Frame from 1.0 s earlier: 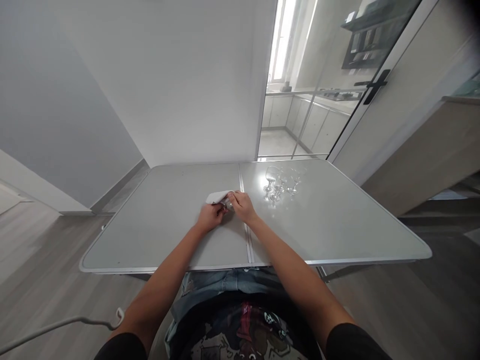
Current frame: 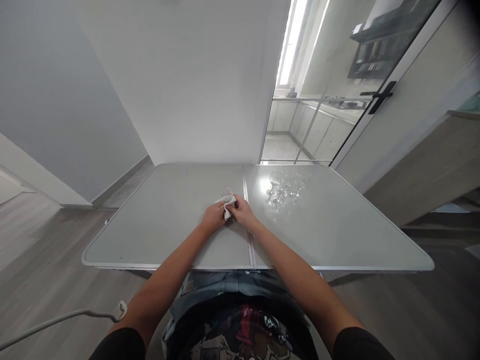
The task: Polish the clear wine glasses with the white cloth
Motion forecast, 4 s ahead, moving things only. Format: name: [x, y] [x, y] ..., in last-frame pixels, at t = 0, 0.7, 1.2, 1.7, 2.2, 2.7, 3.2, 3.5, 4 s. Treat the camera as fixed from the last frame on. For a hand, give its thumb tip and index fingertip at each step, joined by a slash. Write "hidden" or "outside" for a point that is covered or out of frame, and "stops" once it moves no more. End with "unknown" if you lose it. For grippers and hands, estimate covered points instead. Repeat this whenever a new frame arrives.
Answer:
clear wine glass: [228, 199] [219, 196] [220, 197] [219, 197] [219, 196] [218, 196] [220, 197] [222, 198] [223, 199]
white cloth: [228, 208] [228, 207] [228, 211] [227, 213] [226, 214] [225, 214] [227, 209] [226, 215] [228, 219]
left hand: [232, 212]/[230, 213] [220, 196]/[218, 189] [217, 197]/[218, 189] [217, 197]/[217, 189] [215, 196]/[216, 189] [215, 198]/[217, 190] [218, 200]/[218, 189] [219, 201]/[221, 190] [220, 201]/[223, 191]
right hand: [226, 206]/[225, 199] [226, 207]/[233, 202] [226, 206]/[230, 203] [230, 204]/[231, 202] [229, 204]/[230, 204] [228, 203]/[230, 205] [227, 209]/[233, 208] [227, 208]/[231, 206] [228, 207]/[229, 207]

